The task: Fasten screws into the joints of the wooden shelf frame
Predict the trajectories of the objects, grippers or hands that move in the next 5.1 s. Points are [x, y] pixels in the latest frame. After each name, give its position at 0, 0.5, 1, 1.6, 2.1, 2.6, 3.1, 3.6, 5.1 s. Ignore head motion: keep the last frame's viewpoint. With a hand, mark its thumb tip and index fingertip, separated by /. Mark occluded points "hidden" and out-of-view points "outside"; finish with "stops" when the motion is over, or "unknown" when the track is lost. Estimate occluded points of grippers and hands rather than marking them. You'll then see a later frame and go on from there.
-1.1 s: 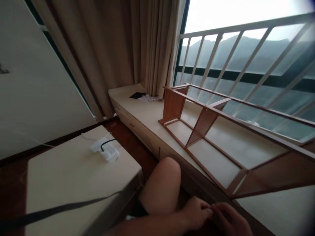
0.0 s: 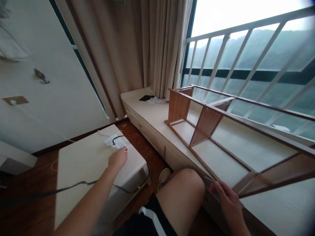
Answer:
metal hex key: [209, 180] [216, 194] [211, 194] [208, 195] [206, 196] [199, 188] [196, 186] [197, 189] outside
small metal screw: hidden hidden [151, 136] outside outside outside outside outside outside
left hand: [126, 152]/[127, 151] [125, 153]/[123, 155] [151, 137]/[149, 138] outside outside outside [303, 158]/outside [307, 158]/outside [269, 192]/[278, 172]
right hand: [214, 183]/[212, 190] [224, 198]/[222, 208] [216, 195]/[216, 208] [216, 202]/[218, 215] [209, 201]/[210, 207] [204, 193]/[203, 198] [201, 192]/[199, 195] [201, 194]/[200, 198] outside

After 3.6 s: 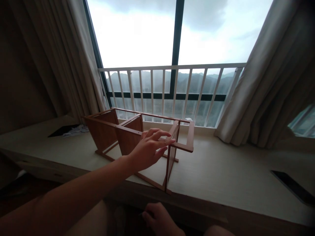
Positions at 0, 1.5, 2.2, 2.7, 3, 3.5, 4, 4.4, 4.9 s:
metal hex key: [140, 214] [185, 152] [172, 139] [177, 139] [175, 137] [172, 133] [177, 139] [177, 138] [175, 137]
left hand: [166, 148]/[176, 142] [175, 174]/[172, 158] [176, 174]/[175, 159] stops
right hand: [145, 216]/[145, 223] [196, 158]/[185, 151] [176, 135]/[174, 138] [173, 134]/[191, 139] [171, 133]/[189, 139] [173, 129]/[177, 134] [183, 129]/[182, 138] [183, 129]/[182, 138] [174, 133]/[184, 137]

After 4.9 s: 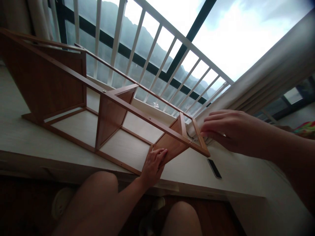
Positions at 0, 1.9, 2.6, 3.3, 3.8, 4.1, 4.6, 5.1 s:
right hand: [202, 133]/[207, 140] [208, 133]/[200, 141] [204, 132]/[205, 138] [209, 134]/[199, 141] [198, 133]/[206, 142] [201, 130]/[204, 134] [208, 133]/[202, 139] [208, 132]/[200, 140]

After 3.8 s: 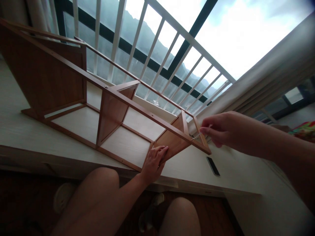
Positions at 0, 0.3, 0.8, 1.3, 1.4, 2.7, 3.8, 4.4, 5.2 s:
right hand: [200, 131]/[208, 140] [203, 128]/[205, 132] [210, 130]/[203, 137] [210, 130]/[202, 138] [210, 130]/[202, 137] [207, 130]/[203, 136] [202, 129]/[208, 134] [208, 130]/[201, 136] [204, 132]/[198, 137]

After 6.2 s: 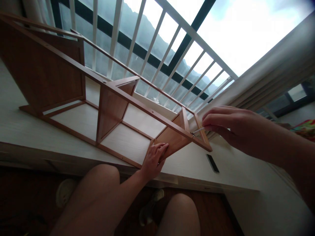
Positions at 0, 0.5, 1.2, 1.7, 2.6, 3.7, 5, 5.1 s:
right hand: [208, 127]/[205, 133] [212, 128]/[206, 134] [213, 128]/[206, 135] [210, 129]/[205, 136] [209, 128]/[206, 135] [197, 127]/[206, 135] [206, 130]/[203, 134] [205, 130]/[203, 134]

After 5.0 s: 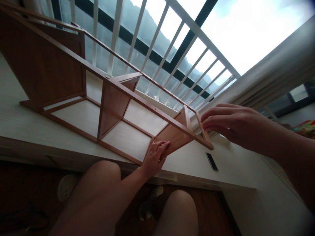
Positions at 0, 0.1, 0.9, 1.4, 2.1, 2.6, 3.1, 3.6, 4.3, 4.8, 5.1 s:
right hand: [209, 128]/[205, 132] [208, 128]/[205, 132] [207, 128]/[204, 132] [204, 129]/[211, 131] [207, 130]/[205, 132] [205, 130]/[205, 131] [202, 130]/[207, 134] [206, 131]/[205, 132] [202, 128]/[210, 136] [207, 126]/[208, 131] [205, 129]/[205, 133]

